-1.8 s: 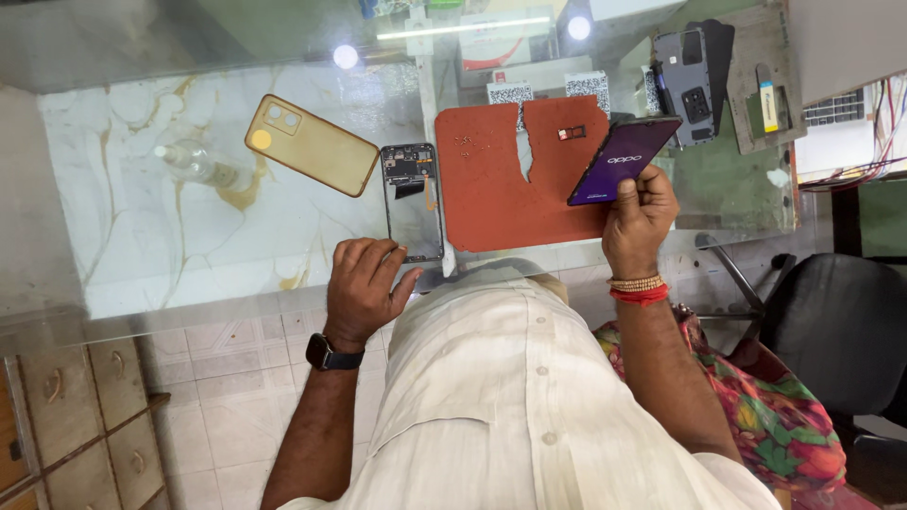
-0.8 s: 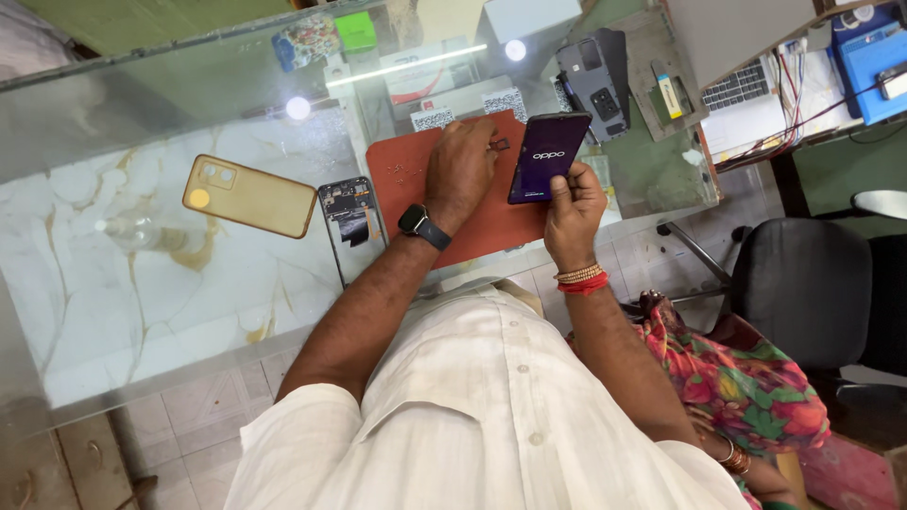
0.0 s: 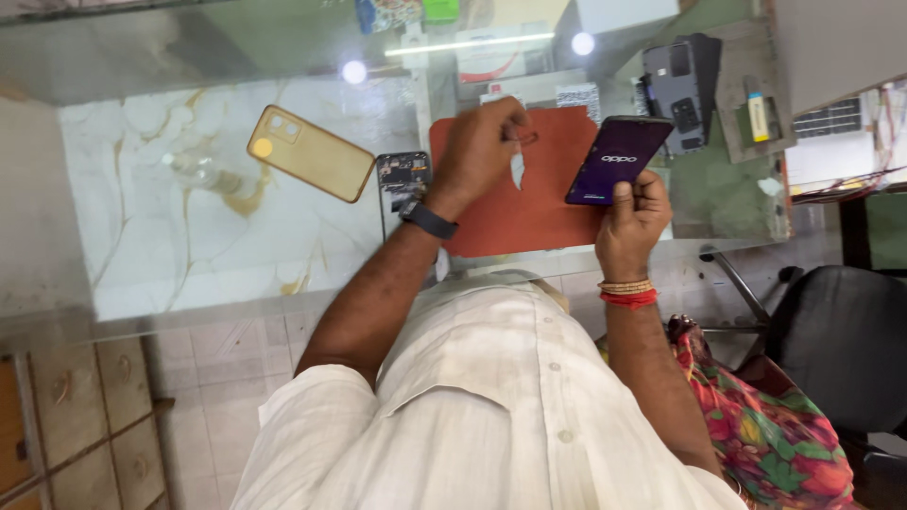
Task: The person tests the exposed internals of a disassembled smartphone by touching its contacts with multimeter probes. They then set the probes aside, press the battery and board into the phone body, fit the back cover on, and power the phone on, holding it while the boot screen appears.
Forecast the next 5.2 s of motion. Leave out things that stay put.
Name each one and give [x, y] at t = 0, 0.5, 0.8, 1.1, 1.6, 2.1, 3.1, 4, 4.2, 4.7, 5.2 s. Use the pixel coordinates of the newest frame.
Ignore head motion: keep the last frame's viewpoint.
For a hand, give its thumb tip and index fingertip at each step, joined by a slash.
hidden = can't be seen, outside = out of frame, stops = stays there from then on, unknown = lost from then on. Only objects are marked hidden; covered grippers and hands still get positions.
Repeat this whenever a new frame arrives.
black Oppo smartphone: [618, 160] [607, 162] [611, 160] [615, 156] [614, 154] [614, 155] [609, 157] [600, 158] [596, 157] stops
small SIM card tray: [526, 139] [464, 131] [463, 128] [465, 138] stops
left hand: [516, 141]/[522, 124] [451, 116]/[460, 107] [454, 106]/[459, 105] [448, 116]/[459, 114] [446, 122]/[451, 120] [474, 131]/[479, 123] [446, 146]/[454, 126] [450, 208]/[448, 204] [496, 296]/[501, 281] outside outside
right hand: [620, 172]/[620, 164] [612, 175]/[612, 165] [617, 171]/[616, 163] [619, 169]/[619, 162] [620, 170]/[619, 163] [619, 169]/[620, 161] [616, 171]/[616, 165] [605, 177]/[607, 171] [603, 179]/[605, 173] [596, 184]/[600, 180] [594, 182]/[598, 178]

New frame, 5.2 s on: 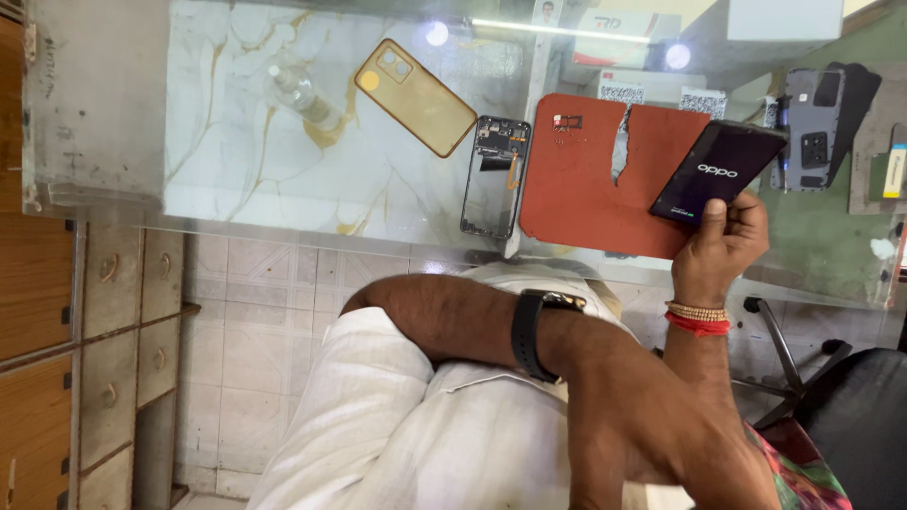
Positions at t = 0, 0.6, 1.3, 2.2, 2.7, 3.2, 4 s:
black Oppo smartphone: [717, 173] [748, 172] [772, 165] [727, 139] [722, 143] [703, 150] [589, 151]
gray phone back cover with camera plate: [811, 129] [811, 129] [811, 129] [823, 123] [824, 125] [825, 124] [700, 141]
left hand: outside [715, 119]/[731, 130] [754, 147]/[800, 157] [724, 133]/[739, 134] [718, 136]/[734, 134] [698, 145]/[727, 138] [546, 142]/[629, 130]
right hand: [713, 194]/[716, 191] [750, 189]/[748, 180] [761, 205]/[769, 185] [843, 150]/[906, 127] [826, 156]/[883, 136] [808, 168]/[854, 146] [711, 182]/[743, 160]

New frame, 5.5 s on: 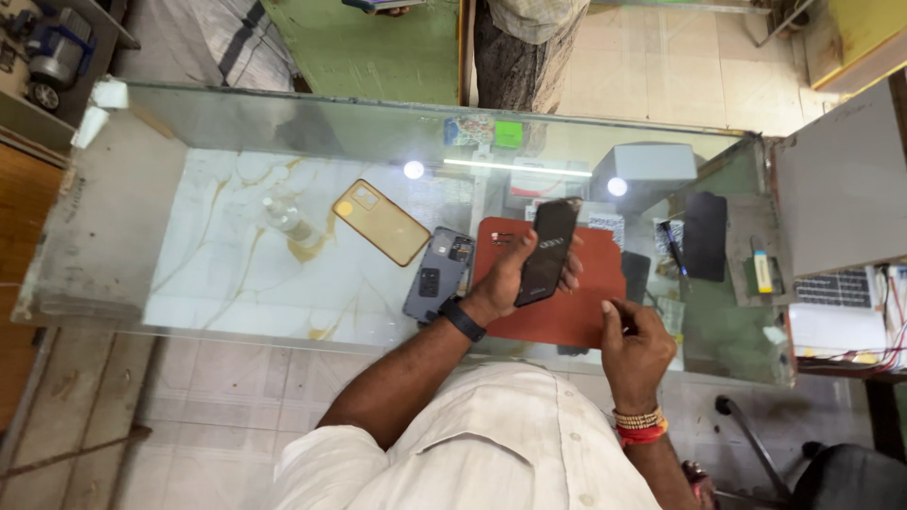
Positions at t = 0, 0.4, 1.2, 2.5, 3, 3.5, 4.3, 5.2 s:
black Oppo smartphone: [547, 251] [614, 247] [606, 244] [604, 242] [602, 242] [606, 246] [628, 211] [617, 206]
left hand: [527, 231]/[576, 241] [602, 233]/[634, 242] [593, 231]/[628, 239] [587, 228]/[628, 240] [585, 226]/[624, 239] [592, 230]/[628, 243] [616, 189]/[652, 203] [587, 181]/[644, 198]
right hand: [606, 303]/[615, 302] [673, 291]/[682, 288] [660, 282]/[668, 281] outside outside [692, 288]/[701, 302] [600, 328]/[611, 327] [614, 271]/[635, 241]

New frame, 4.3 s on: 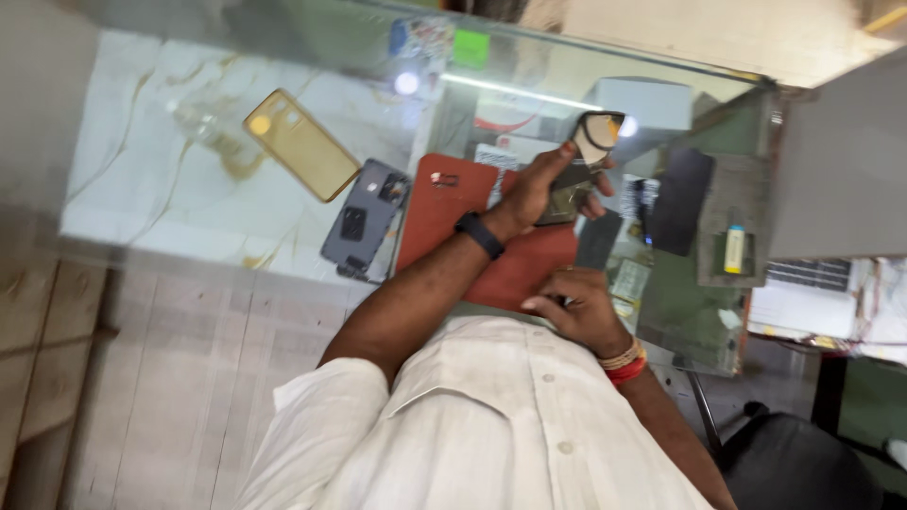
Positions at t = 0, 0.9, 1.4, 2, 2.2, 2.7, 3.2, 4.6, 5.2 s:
black Oppo smartphone: [581, 167] [570, 159] [568, 160] [562, 155] stops
left hand: [568, 138]/[614, 159] [537, 123]/[605, 152] [536, 123]/[600, 147] [526, 118]/[599, 147] stops
right hand: [523, 303]/[538, 302] [550, 240]/[578, 207] [542, 243]/[577, 231] [558, 239]/[560, 223] [544, 247]/[545, 224] [538, 249]/[544, 226] [521, 263]/[535, 264] [547, 252]/[570, 275] [546, 254]/[567, 279]

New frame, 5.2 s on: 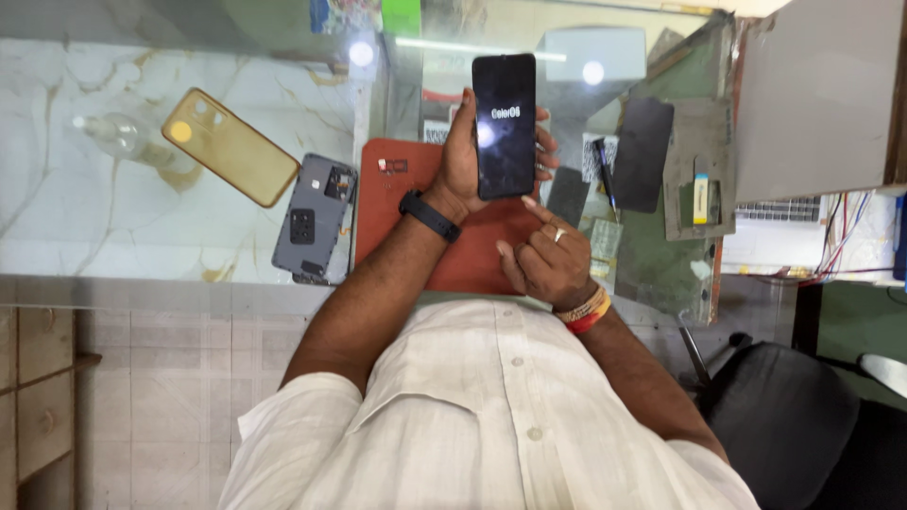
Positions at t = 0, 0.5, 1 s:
black Oppo smartphone: [505, 125] [519, 137] [522, 141]
left hand: [462, 90]/[544, 111] [477, 99]/[555, 128] [479, 105]/[559, 135]
right hand: [502, 237]/[527, 261] [539, 216]/[548, 227] [538, 213]/[550, 224]

